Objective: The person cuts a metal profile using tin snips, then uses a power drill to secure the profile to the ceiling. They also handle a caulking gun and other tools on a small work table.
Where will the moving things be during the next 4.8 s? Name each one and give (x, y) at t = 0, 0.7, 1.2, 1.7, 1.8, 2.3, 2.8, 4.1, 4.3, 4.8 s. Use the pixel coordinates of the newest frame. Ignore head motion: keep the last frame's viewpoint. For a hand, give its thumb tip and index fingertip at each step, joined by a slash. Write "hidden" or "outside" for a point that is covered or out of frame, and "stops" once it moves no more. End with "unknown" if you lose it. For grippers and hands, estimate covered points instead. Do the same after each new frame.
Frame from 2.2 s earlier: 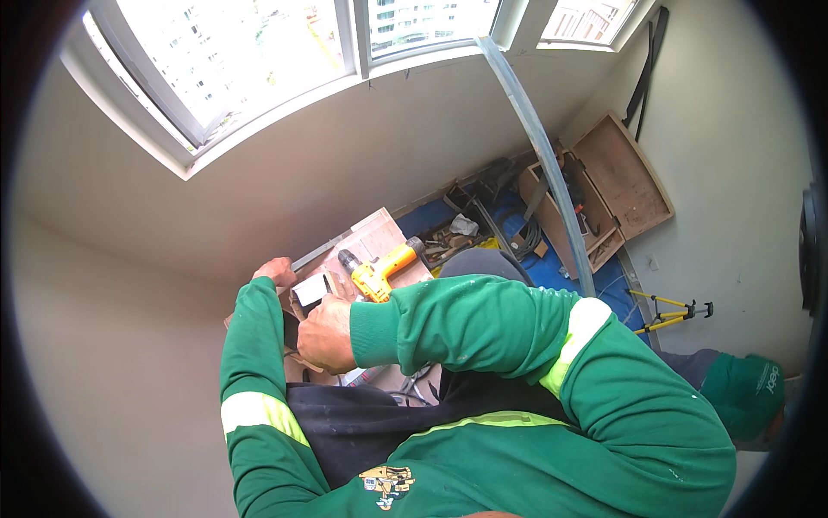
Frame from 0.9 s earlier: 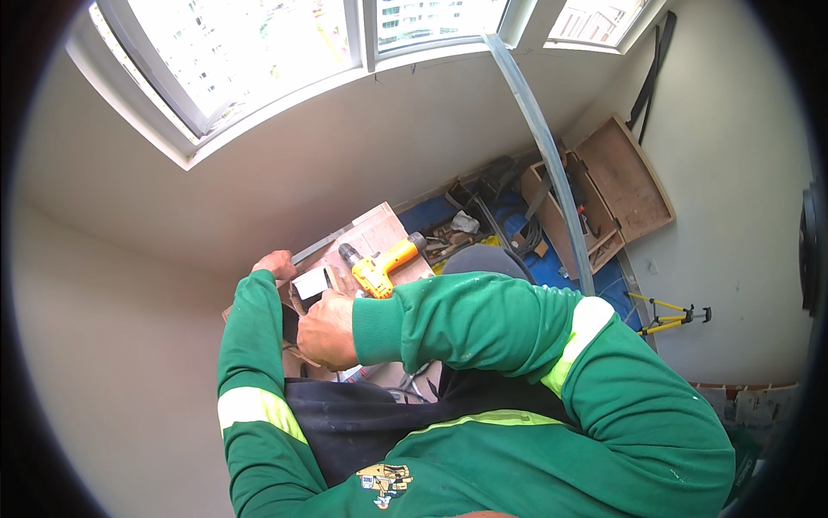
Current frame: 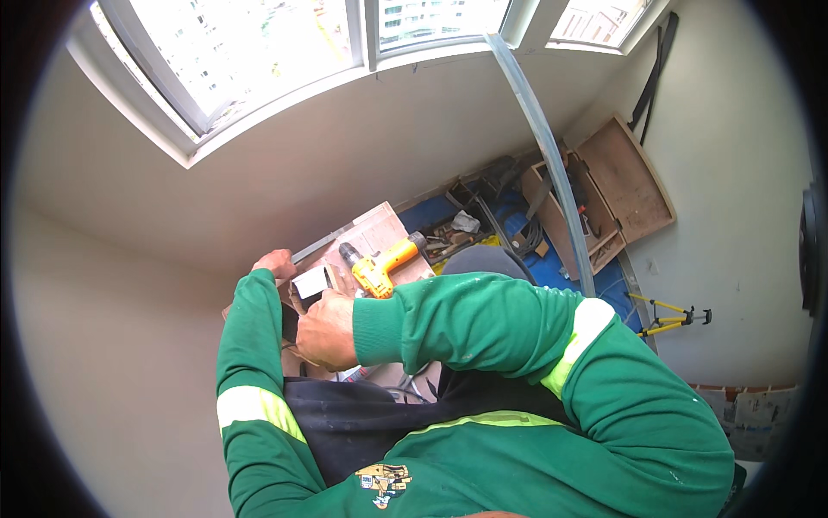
short metal channel profile: (296, 258) (299, 252) (296, 254) (293, 256) (294, 258) (291, 262) (281, 246) (300, 220) (290, 232) (289, 223)
left hand: (289, 269)/(287, 262) (290, 264)/(289, 261) (289, 265)/(289, 262) (289, 265)/(286, 258) (294, 268)/(285, 260) (295, 271)/(284, 260) (293, 244)/(276, 254) (299, 233)/(293, 216) (288, 250)/(284, 225) (290, 240)/(282, 215)

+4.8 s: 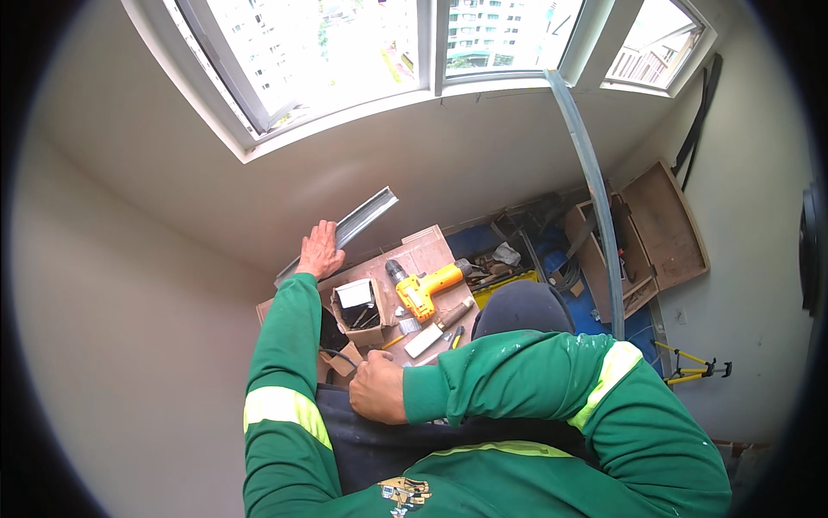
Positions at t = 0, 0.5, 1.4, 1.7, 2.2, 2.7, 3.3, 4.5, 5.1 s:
short metal channel profile: (339, 234) (342, 250) (345, 252) (345, 252) (343, 252) (346, 253) (347, 254) (340, 250) (347, 241)
left hand: (338, 252)/(332, 225) (333, 267)/(335, 241) (335, 267)/(337, 244) (335, 267)/(336, 246) (333, 266)/(336, 247) (335, 267)/(338, 247) (336, 267)/(339, 247) (350, 262)/(336, 240) (354, 256)/(347, 229)

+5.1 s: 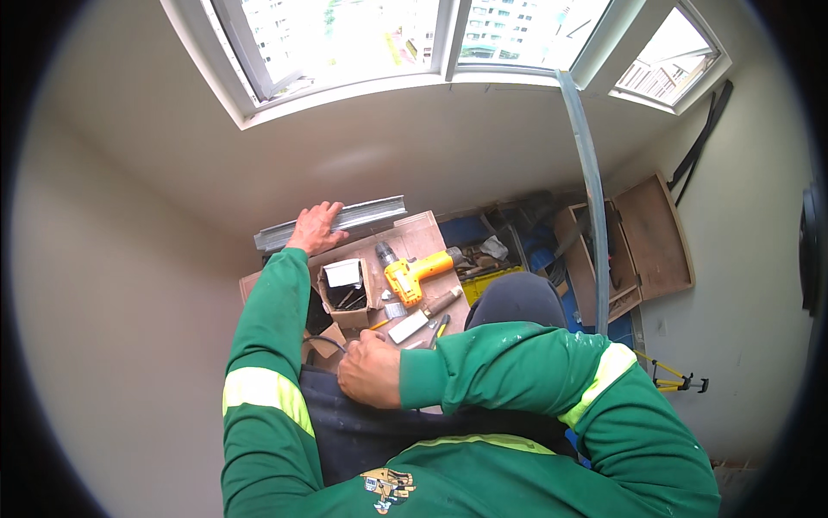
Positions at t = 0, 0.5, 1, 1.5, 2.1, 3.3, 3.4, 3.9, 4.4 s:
short metal channel profile: (339, 219) (336, 215) (331, 219) (328, 221) (331, 221) (314, 219) (315, 215) (315, 169) (355, 155)
left hand: (345, 234)/(340, 206) (346, 230)/(337, 203) (337, 233)/(330, 206) (335, 233)/(328, 208) (333, 234)/(327, 205) (311, 233)/(310, 208) (314, 227)/(312, 202) (283, 140)/(311, 134) (307, 123)/(359, 115)
right hand: (361, 380)/(366, 372) outside/(456, 417) unknown

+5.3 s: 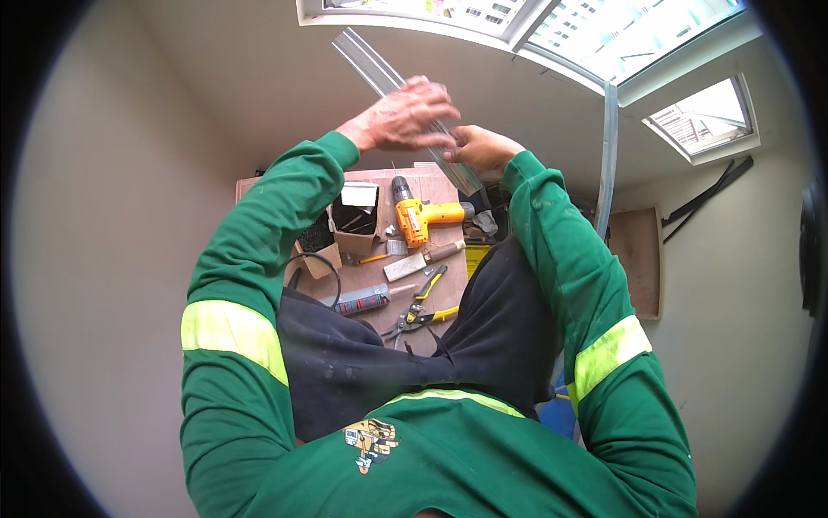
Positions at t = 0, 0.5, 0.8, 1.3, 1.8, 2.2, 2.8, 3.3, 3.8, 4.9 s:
short metal channel profile: (411, 111) (338, 143) (338, 100) (342, 96) (400, 98) (423, 173) (401, 196) (332, 155) (324, 154) (144, 109)
orange cordless drill: (422, 215) (422, 215) (419, 218) (452, 220) (631, 172) (596, 159) (463, 199) (409, 221) (403, 247) (403, 255)
left hand: (448, 152)/(458, 108) (386, 155)/(383, 121) (385, 84)/(366, 50) (354, 41)/(329, 44) (418, 54)/(393, 52) (438, 130)/(417, 135) (406, 164)/(386, 158) (361, 87)/(338, 77) (326, 189)/(301, 162) (171, 13)/(186, 51)
right hand: (443, 156)/(448, 146) (447, 163)/(457, 154) (436, 237)/(431, 204) (452, 236)/(456, 214) (614, 165)/(613, 149) (559, 150)/(572, 131) (464, 211)/(471, 192) (424, 231)/(413, 206) (421, 258)/(415, 230) outside

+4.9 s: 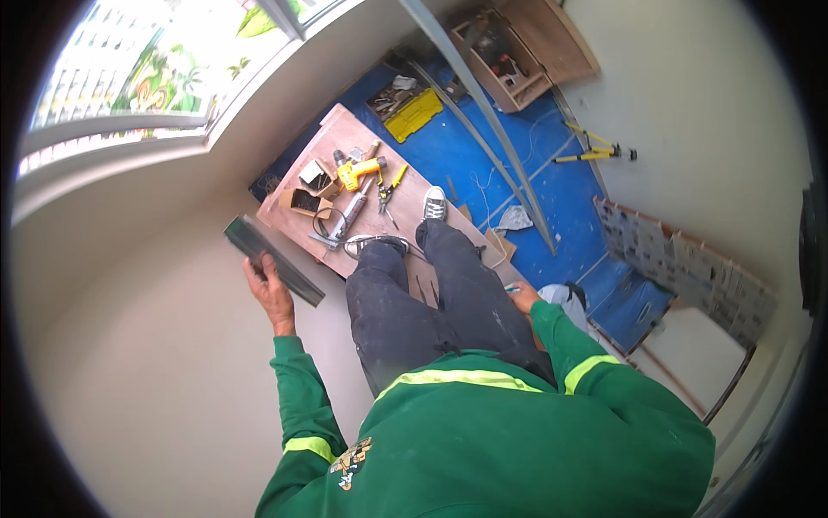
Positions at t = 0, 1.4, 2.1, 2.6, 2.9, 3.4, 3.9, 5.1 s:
short metal channel profile: (274, 263) (350, 205) (407, 178) (437, 190) (368, 134) (243, 167) (307, 297) (366, 285)
left hand: (265, 256)/(259, 250) (348, 225)/(333, 219) (411, 201)/(389, 190) (447, 213)/(414, 191) (379, 161)/(356, 127) (268, 178)/(237, 164) (325, 312)/(306, 306) (376, 283)/(366, 269)
right hand: (505, 292)/(512, 287) (412, 344)/(406, 342) (431, 340)/(424, 337) (479, 330)/(472, 327) (485, 337)/(479, 334) (488, 318)/(483, 314) (491, 302)/(488, 305) (364, 173)/(357, 164)

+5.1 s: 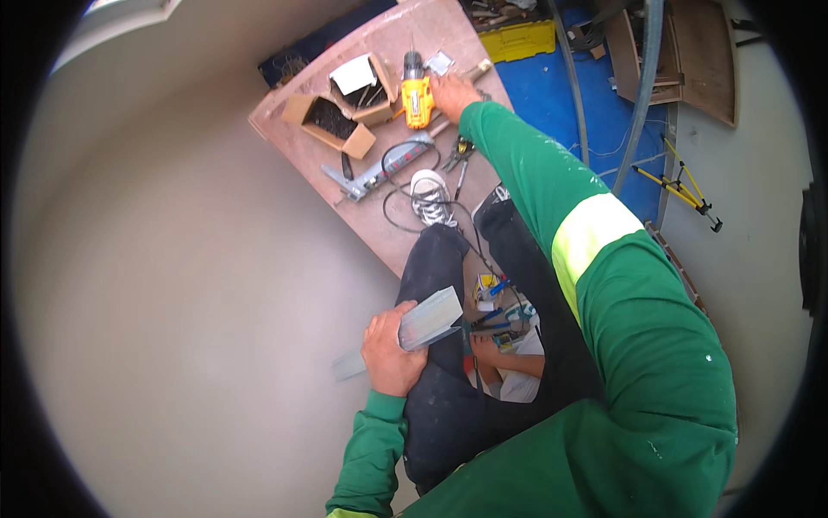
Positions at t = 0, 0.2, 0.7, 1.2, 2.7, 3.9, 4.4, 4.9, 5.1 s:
short metal channel profile: (408, 332) (410, 327) (411, 305) (355, 327) hidden hidden hidden hidden hidden
orange cordless drill: (422, 98) (422, 98) (515, 238) (699, 412) hidden hidden hidden hidden hidden
left hand: (424, 330)/(415, 303) (427, 327)/(416, 301) (422, 313)/(409, 291) (377, 365)/(327, 320) unknown
right hand: (444, 99)/(437, 80) (446, 101)/(434, 81) (523, 260)/(520, 232) (683, 405)/(702, 380) unknown

